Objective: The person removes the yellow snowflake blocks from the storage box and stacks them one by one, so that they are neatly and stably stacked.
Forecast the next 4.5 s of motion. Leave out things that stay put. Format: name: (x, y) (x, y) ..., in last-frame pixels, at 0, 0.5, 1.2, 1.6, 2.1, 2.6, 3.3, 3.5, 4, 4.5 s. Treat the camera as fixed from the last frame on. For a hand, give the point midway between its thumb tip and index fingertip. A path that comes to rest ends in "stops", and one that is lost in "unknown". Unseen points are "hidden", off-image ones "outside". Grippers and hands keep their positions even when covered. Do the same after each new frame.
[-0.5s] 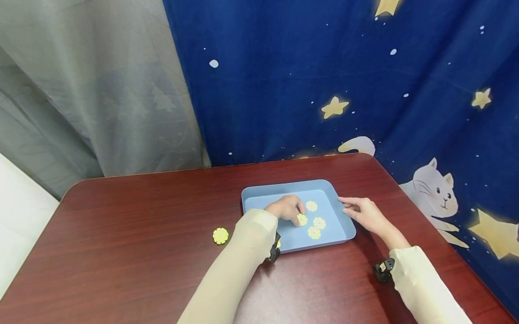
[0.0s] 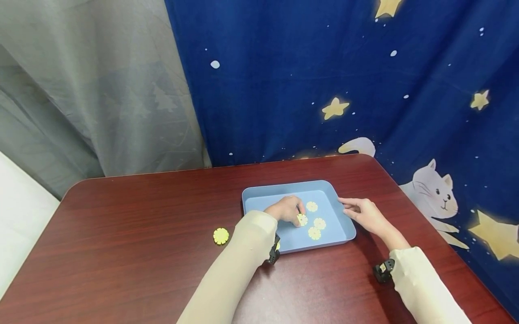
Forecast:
yellow snowflake block: (302, 220) (302, 220) (295, 217) (291, 216) (280, 214) (266, 216) (234, 222) (227, 224) (220, 233) (220, 234)
left hand: (297, 222) (296, 222) (289, 212) (285, 210) (276, 209) (261, 211) (228, 217) (222, 220) (213, 227) (212, 229)

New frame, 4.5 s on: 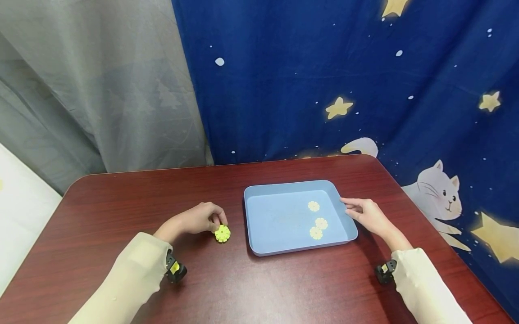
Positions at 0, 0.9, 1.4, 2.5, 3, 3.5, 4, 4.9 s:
left hand: (214, 227) (214, 228) (217, 223) (264, 212) (286, 218) (301, 225) (306, 229) (309, 232)

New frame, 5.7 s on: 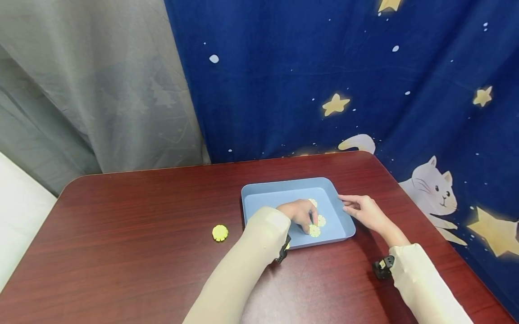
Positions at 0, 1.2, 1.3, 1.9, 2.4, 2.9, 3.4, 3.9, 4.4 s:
yellow snowflake block: (314, 230) (314, 230) (314, 230) (315, 229) (314, 227) (310, 225) (301, 220) (288, 220) (273, 217)
left hand: (306, 230) (306, 231) (306, 230) (307, 228) (309, 223) (305, 220) (297, 216) (284, 215) (268, 213)

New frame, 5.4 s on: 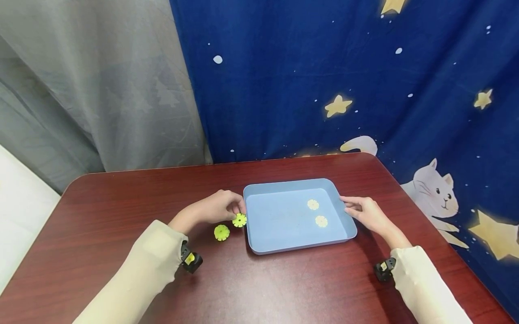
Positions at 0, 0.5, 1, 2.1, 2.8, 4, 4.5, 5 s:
yellow snowflake block: (239, 220) (227, 223) (221, 228) stops
left hand: (233, 216) (221, 219) (214, 223) (214, 225) (214, 222) (258, 210) (279, 211) (294, 213)

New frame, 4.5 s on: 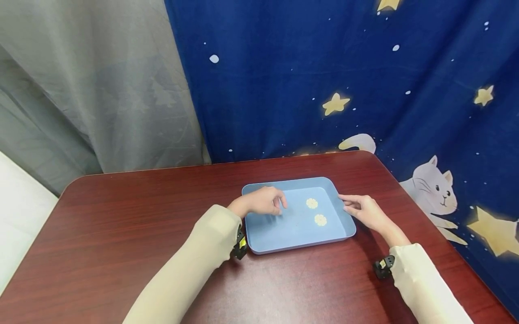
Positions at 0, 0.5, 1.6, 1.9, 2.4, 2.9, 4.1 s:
left hand: (278, 211) (293, 213) (314, 218) stops

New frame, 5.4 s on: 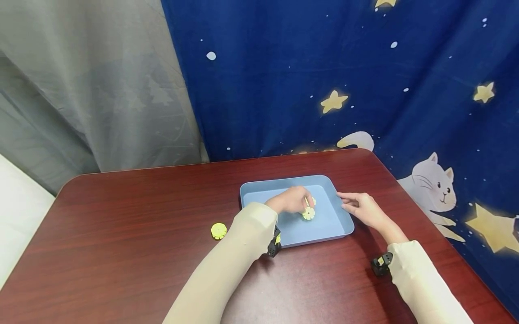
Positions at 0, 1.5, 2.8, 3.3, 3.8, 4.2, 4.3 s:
yellow snowflake block: (308, 213) (272, 207) (223, 217) (219, 226) stops
left hand: (303, 209) (267, 202) (217, 213) (212, 220) stops

